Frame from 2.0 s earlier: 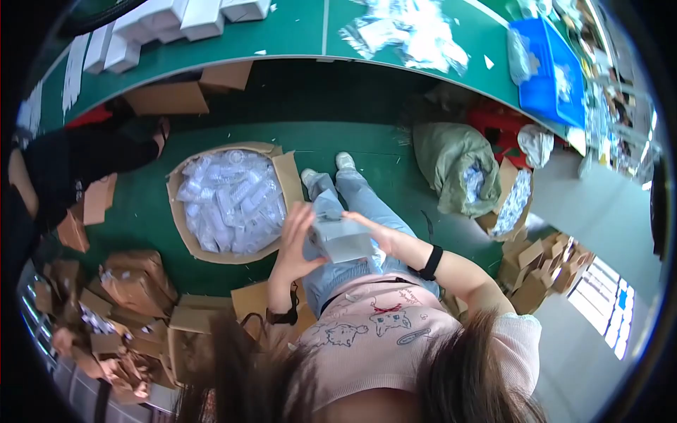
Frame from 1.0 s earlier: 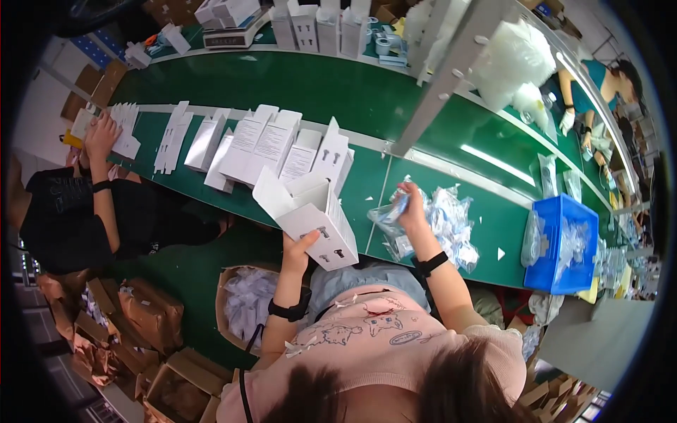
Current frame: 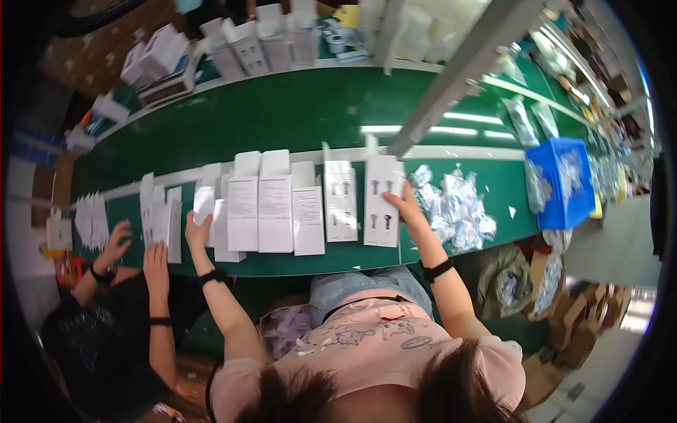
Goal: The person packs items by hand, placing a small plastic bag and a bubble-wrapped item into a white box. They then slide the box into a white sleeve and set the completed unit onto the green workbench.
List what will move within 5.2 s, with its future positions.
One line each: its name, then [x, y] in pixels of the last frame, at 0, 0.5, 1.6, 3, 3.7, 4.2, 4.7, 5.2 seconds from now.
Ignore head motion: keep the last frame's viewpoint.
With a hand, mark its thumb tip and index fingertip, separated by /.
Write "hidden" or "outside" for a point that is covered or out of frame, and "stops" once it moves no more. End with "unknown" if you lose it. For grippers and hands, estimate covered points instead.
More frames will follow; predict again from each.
white product box: [382, 199] [401, 193] [415, 186] stops
white product box: [203, 203] [237, 196] [462, 222] [476, 164] [474, 148] [471, 175] [499, 169] [495, 169]
bubble-wrapped item: [520, 121] [520, 121] [520, 121] [520, 121] [533, 146] [493, 156] [483, 173] [482, 173]
small plastic accessory bag: hidden hidden hidden hidden hidden hidden [464, 176] [481, 187]
left hand: [209, 216]/[189, 210] [244, 213]/[219, 210] [434, 232]/[404, 240] [458, 186]/[450, 163] [458, 179]/[444, 158] [457, 194]/[442, 175] [470, 189]/[466, 172] [458, 172]/[455, 173]
right hand: [389, 192]/[398, 176] [406, 190]/[427, 167] [466, 209]/[461, 195] [484, 169]/[486, 152] [546, 136]/[542, 128] [474, 158]/[472, 145] [465, 169]/[467, 158] [485, 192]/[486, 186]

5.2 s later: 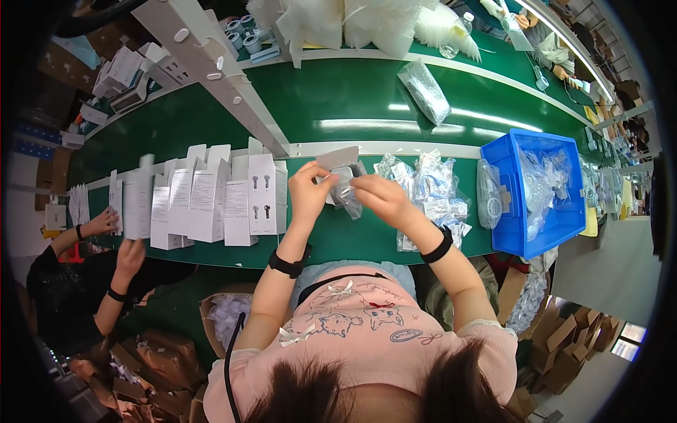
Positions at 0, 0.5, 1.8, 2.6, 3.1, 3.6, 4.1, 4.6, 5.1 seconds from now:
white product box: [262, 195] [262, 184] [332, 209] [339, 186] [338, 175] [335, 171] [339, 174] [294, 160] [294, 160]
white product box: [341, 176] [343, 180] [260, 163] stops
white product box: [238, 211] [238, 211] [238, 211] [238, 211] [238, 211] [238, 211] [237, 212] [255, 259] [399, 220]
bubble-wrapped item: [342, 180] [344, 181] [262, 164] stops
bubble-wrapped item: [423, 92] [423, 92] [373, 92] [367, 153] [343, 177] [337, 175] [336, 175] [293, 160] [293, 160]
small plastic accessory bag: hidden hidden hidden hidden [432, 172] [339, 182] [346, 187] hidden hidden
left hand: [334, 177]/[329, 177] [279, 200]/[256, 171] [345, 225]/[318, 187] [359, 201]/[330, 187] [341, 202]/[320, 178] [324, 177]/[321, 181] [247, 215]/[233, 194] [272, 282]/[241, 265] [386, 258]/[382, 203]
right hand: [358, 204]/[357, 197] [352, 208]/[359, 169] [369, 103]/[376, 70] [356, 175]/[380, 148] [431, 189]/[435, 171] [356, 191]/[351, 178] [342, 200]/[349, 160] [308, 207]/[330, 163] [395, 248]/[389, 192]

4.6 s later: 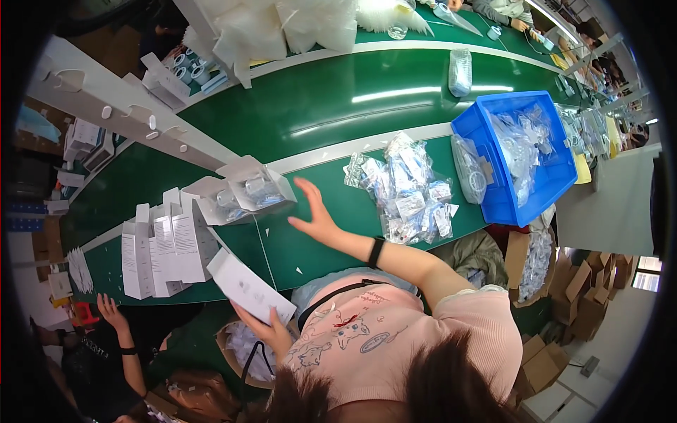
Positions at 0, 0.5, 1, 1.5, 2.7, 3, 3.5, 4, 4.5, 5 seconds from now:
white product box: [259, 187] [259, 187] [259, 187] [259, 187] [259, 187] [259, 187] [259, 187] [259, 187] [259, 187] [221, 202]
white product box: [218, 201] [218, 201] [218, 201] [218, 201] [218, 201] [218, 201] [218, 201] [218, 201] [218, 201] [188, 215]
white product box: [250, 288] [376, 223] [344, 190] [331, 197] [325, 223] [324, 225] [320, 222] [325, 224] [305, 170] [255, 188]
white product box: [191, 245] [191, 245] [191, 245] [191, 245] [191, 245] [191, 245] [191, 245] [191, 245] [189, 235] [182, 313]
bubble-wrapped item: [225, 200] [225, 200] [225, 200] [225, 200] [225, 200] [225, 200] [225, 200] [225, 200] [225, 200] [191, 213]
bubble-wrapped item: [257, 187] [257, 187] [257, 187] [257, 187] [257, 187] [257, 187] [257, 187] [257, 187] [257, 187] [221, 201]
bubble-wrapped item: [469, 169] [469, 169] [457, 171] [356, 176] [324, 227] [323, 227] [317, 225] [324, 228] [303, 173] [253, 190]
small plastic accessory bag: hidden hidden hidden hidden [362, 231] [335, 226] [329, 229] [342, 223] [324, 170] hidden
left hand: [272, 305]/[237, 296] [371, 264]/[353, 211] [350, 217]/[325, 188] [351, 217]/[317, 205] [317, 227]/[307, 227] [323, 228]/[310, 226] [321, 223]/[311, 221] [318, 220]/[307, 218] [209, 250]/[178, 227] [216, 313]/[173, 334]
right hand: [288, 226]/[299, 177] [381, 249]/[364, 194] [447, 166]/[452, 147] [357, 169]/[391, 141] [362, 223]/[352, 215] [353, 236]/[339, 234] [343, 238]/[329, 229] [352, 244]/[350, 197] [318, 198]/[320, 149] [273, 214]/[273, 165]

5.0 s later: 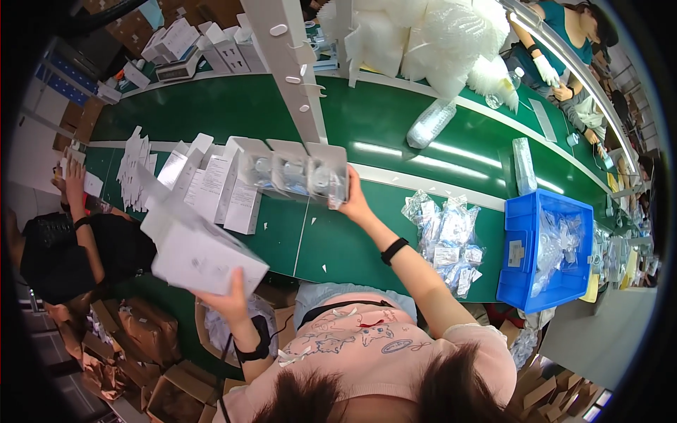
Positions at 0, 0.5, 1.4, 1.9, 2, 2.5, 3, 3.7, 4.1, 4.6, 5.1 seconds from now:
white product box: [292, 172] [290, 170] [290, 170] [290, 170] [290, 170] [290, 170] [290, 170] [290, 170] [279, 166] [273, 167] [273, 167]
white product box: [258, 167] [256, 165] [256, 165] [256, 165] [256, 165] [256, 165] [256, 165] [256, 165] [248, 163] [242, 165] [242, 165]
white product box: [328, 176] [327, 174] [327, 174] [327, 174] [327, 174] [327, 174] [327, 174] [327, 174] [313, 166] stops
white product box: [201, 252] [407, 228] [412, 188] [390, 216] [381, 216] [386, 215] [385, 214] [366, 188] [350, 178] stops
white product box: [216, 186] [216, 186] [216, 186] [216, 186] [216, 186] [216, 186] [216, 186] [215, 189] [187, 232] [386, 238] [383, 243]
bubble-wrapped item: [293, 171] [292, 171] [292, 171] [292, 171] [292, 171] [292, 171] [292, 171] [292, 171] [281, 167] stops
bubble-wrapped item: [324, 177] [323, 176] [323, 176] [323, 176] [323, 176] [323, 176] [323, 176] [323, 176] [311, 167] stops
bubble-wrapped item: [431, 124] [431, 124] [492, 162] [394, 217] [384, 215] [387, 214] [385, 214] [367, 185] [352, 177] stops
bubble-wrapped item: [524, 166] [524, 166] [524, 166] [524, 166] [524, 166] [524, 166] [524, 166] [524, 166] [524, 166] [437, 132] [456, 139]
small plastic accessory bag: hidden hidden hidden hidden [457, 211] [457, 209] [378, 219] [364, 206] hidden hidden hidden
left hand: [237, 268]/[181, 267] [406, 264]/[391, 206] [407, 224]/[394, 195] [388, 242]/[364, 215] [378, 242]/[357, 215] [374, 219]/[368, 212] [368, 212]/[361, 209] [226, 208]/[208, 179] [212, 245]/[175, 243] [376, 272]/[386, 234] [394, 249]/[400, 214]
right hand: [326, 207]/[346, 165] [429, 215]/[408, 200] [494, 172]/[503, 161] [418, 224]/[431, 207] [444, 211]/[458, 200] [456, 217]/[464, 213] [381, 241]/[378, 232] [361, 221]/[373, 186] [347, 210]/[365, 170] [429, 135]/[440, 121] [457, 142]/[471, 124]

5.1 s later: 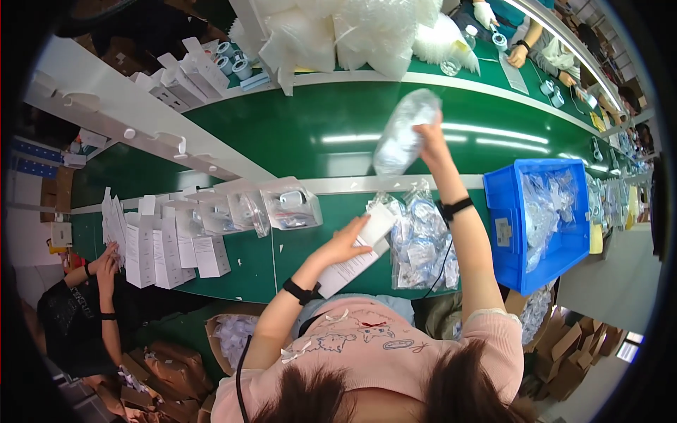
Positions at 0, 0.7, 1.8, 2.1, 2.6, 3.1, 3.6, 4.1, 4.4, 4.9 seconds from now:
white product box: [354, 254] [366, 224] [361, 256] [362, 252] [361, 249] [364, 247] [230, 241] stops
white product box: hidden hidden hidden [157, 243] [157, 243] [157, 243] [157, 243] [138, 244] [140, 247] [364, 269]
bubble-wrapped item: [406, 132] [433, 223] [369, 274] [362, 265] [361, 264] [362, 258] [227, 247] [219, 247] hidden hidden
small plastic accessory bag: hidden hidden [420, 192] [428, 190] [358, 261] [358, 264] hidden hidden hidden hidden
left hand: [369, 256]/[368, 218] [379, 255]/[349, 232] [359, 274]/[350, 256] [352, 253]/[345, 251] [353, 248]/[344, 245] [349, 253]/[342, 249] [220, 242]/[214, 243] [149, 253]/[130, 237] [165, 272]/[138, 275] [370, 313]/[351, 254]
right hand: [415, 129]/[429, 104] [435, 215]/[473, 208] [424, 199]/[431, 189] [430, 198]/[433, 194] [377, 271]/[365, 266] [368, 279]/[365, 269] [369, 256]/[365, 251] [349, 262]/[342, 258] [333, 277]/[327, 256] [395, 307]/[389, 254]

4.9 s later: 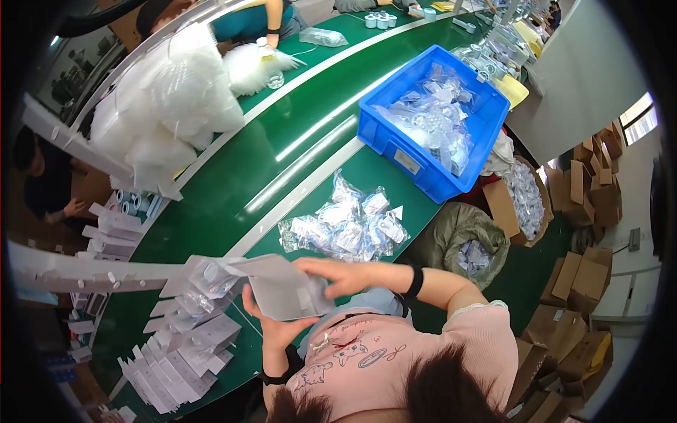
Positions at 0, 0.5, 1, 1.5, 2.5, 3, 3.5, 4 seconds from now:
white product box: [286, 288] [286, 255] [301, 240] [284, 261] [281, 274] [284, 282] [283, 275] [289, 280]
bubble-wrapped item: [428, 132] [414, 133] [358, 191] [289, 256] [281, 264] [279, 272] [276, 268] [277, 276]
bubble-wrapped item: hidden hidden hidden [438, 139] [365, 207] stops
left hand: [318, 317]/[259, 285] [312, 274]/[270, 252] [321, 260]/[286, 252] [308, 276]/[268, 276] [302, 286]/[258, 282] [305, 291]/[261, 292] [308, 286]/[265, 288] [312, 288]/[272, 288]
right hand: [323, 300]/[289, 263] [433, 159]/[431, 136] [392, 167]/[406, 141] [333, 226]/[329, 213] [368, 207]/[358, 188] [405, 123]/[393, 111] [407, 123]/[400, 108] [423, 131]/[407, 95]

